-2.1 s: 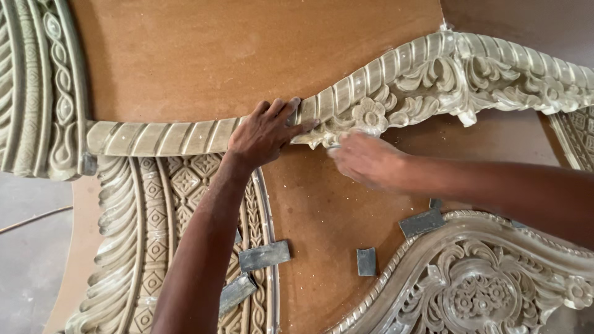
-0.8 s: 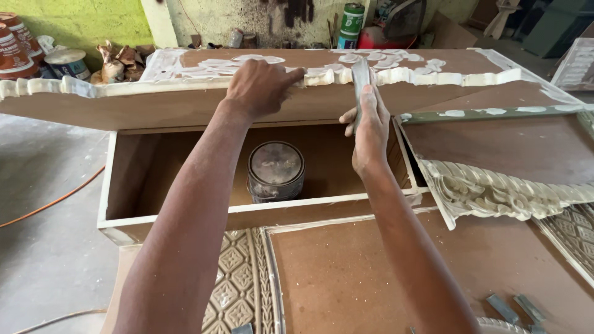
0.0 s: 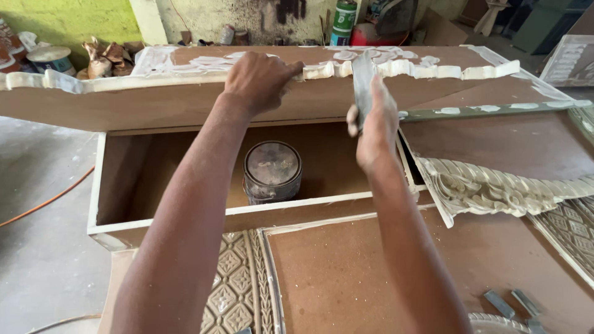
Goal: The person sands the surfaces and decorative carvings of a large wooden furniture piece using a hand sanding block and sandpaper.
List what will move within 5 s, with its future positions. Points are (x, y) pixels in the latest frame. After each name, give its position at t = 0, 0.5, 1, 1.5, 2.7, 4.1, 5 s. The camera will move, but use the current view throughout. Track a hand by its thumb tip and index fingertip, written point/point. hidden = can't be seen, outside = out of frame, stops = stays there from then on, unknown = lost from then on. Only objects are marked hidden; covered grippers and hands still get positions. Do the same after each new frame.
folded grey sandpaper piece: (363, 85) (359, 66) (367, 110) (384, 72) (375, 119) (365, 87) (359, 60)
right hand: (377, 79)/(360, 80) (373, 57)/(357, 67) (384, 106)/(368, 105) (394, 80)/(390, 64) (370, 126)/(388, 100) (358, 76)/(365, 77) (354, 41)/(358, 52)

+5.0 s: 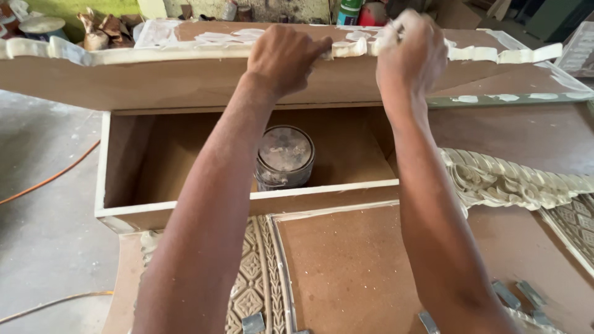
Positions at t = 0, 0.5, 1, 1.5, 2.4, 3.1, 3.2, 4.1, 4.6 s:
wooden lid panel with carved edge: (281, 81) (279, 79) (278, 75) (284, 80) (279, 78) (275, 75) (274, 74) (276, 78) (269, 71)
folded grey sandpaper piece: (394, 42) (404, 62) (399, 68) (409, 74) (387, 93) (404, 66) (398, 62) (409, 114) (389, 112)
left hand: (306, 65)/(320, 45) (306, 67)/(322, 48) (307, 56)/(322, 44) (309, 66)/(326, 48) (303, 58)/(324, 38) (299, 63)/(313, 41) (298, 61)/(313, 40) (298, 61)/(312, 45) (297, 58)/(309, 35)
right hand: (391, 20)/(395, 33) (395, 47)/(400, 60) (394, 48)/(402, 59) (410, 38)/(411, 40) (382, 71)/(388, 74) (404, 35)/(408, 38) (400, 42)/(401, 45) (401, 88)/(405, 92) (380, 95)/(388, 94)

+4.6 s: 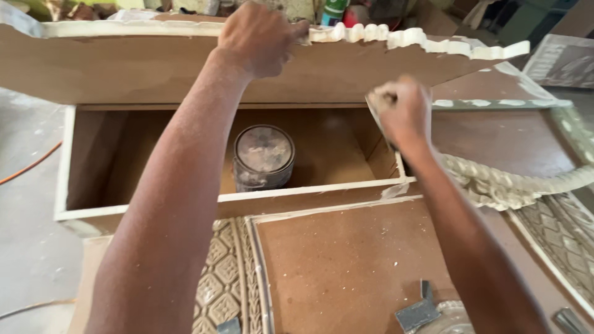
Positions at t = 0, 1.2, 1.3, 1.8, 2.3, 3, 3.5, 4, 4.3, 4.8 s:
folded grey sandpaper piece: (379, 113) (391, 56) (387, 78) (382, 108) (408, 68) (399, 62) (405, 40) (404, 45) (416, 123) (423, 66)
right hand: (371, 95)/(378, 95) (394, 32)/(396, 42) (394, 61)/(395, 67) (385, 84)/(390, 94) (415, 46)/(414, 44) (402, 26)/(406, 40) (404, 10)/(414, 15) (405, 8)/(409, 20) (414, 102)/(417, 102) (425, 34)/(426, 35)

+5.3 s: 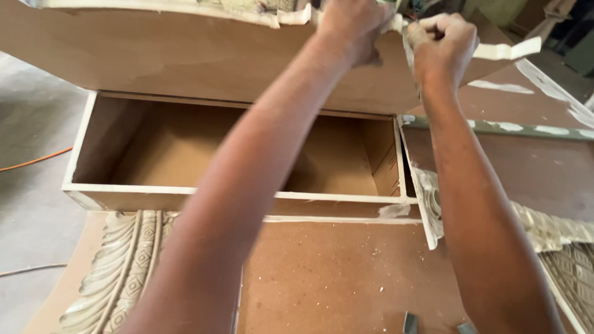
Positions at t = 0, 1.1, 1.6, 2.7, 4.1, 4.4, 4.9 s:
wooden lid panel with carved edge: (265, 60) (274, 61) (278, 62) stops
folded grey sandpaper piece: (411, 56) (409, 37) (420, 52) (426, 52) (438, 84) (440, 72) (440, 118)
left hand: (373, 49)/(372, 20) (368, 50)/(364, 40) (370, 52)/(367, 36) (374, 54)/(374, 41) (376, 58)/(372, 40) stops
right hand: (413, 29)/(417, 31) (409, 10)/(413, 12) (421, 19)/(425, 20) (432, 16)/(437, 19) (450, 48)/(454, 51) (457, 38)/(456, 38) (447, 90)/(446, 87)

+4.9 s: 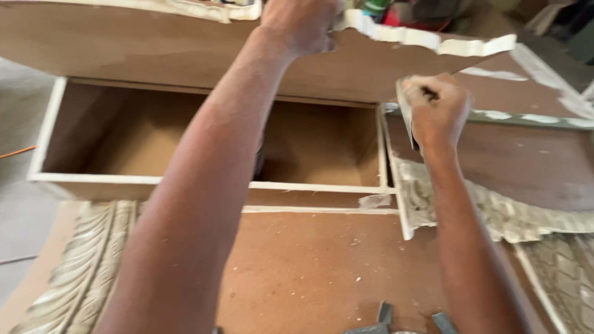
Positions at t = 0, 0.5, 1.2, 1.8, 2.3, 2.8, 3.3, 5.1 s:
wooden lid panel with carved edge: (235, 54) (244, 59) (241, 57) (236, 60) (230, 56) (225, 53) (221, 46) hidden
folded grey sandpaper piece: (407, 111) (412, 56) (410, 49) (441, 65) (436, 56) (435, 73) (456, 82) (457, 42)
right hand: (414, 81)/(413, 78) (417, 28)/(421, 39) (417, 27)/(419, 26) (445, 48)/(445, 50) (446, 47)/(443, 51) (449, 38)/(447, 39) (457, 50)/(458, 55) (466, 30)/(465, 31)

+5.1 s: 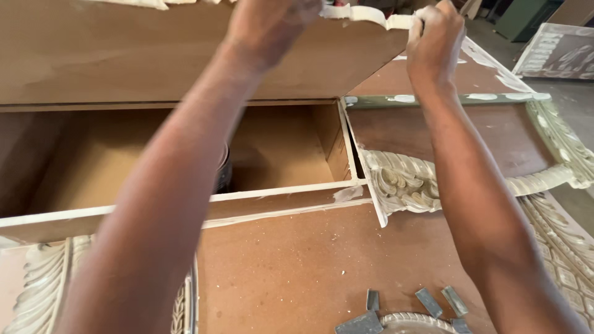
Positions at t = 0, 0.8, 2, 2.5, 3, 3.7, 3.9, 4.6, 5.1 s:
wooden lid panel with carved edge: hidden (167, 34) (170, 30) (196, 34) (191, 35) (189, 36) (191, 39) (186, 41) (183, 47)
folded grey sandpaper piece: (416, 32) (405, 22) (414, 16) (410, 14) (406, 14) (434, 21) (428, 2) (433, 43) (427, 6)
right hand: (423, 20)/(422, 22) (394, 33)/outside (411, 10)/outside (411, 7)/outside (412, 10)/outside (438, 4)/outside outside (431, 49)/(439, 24) (430, 2)/outside

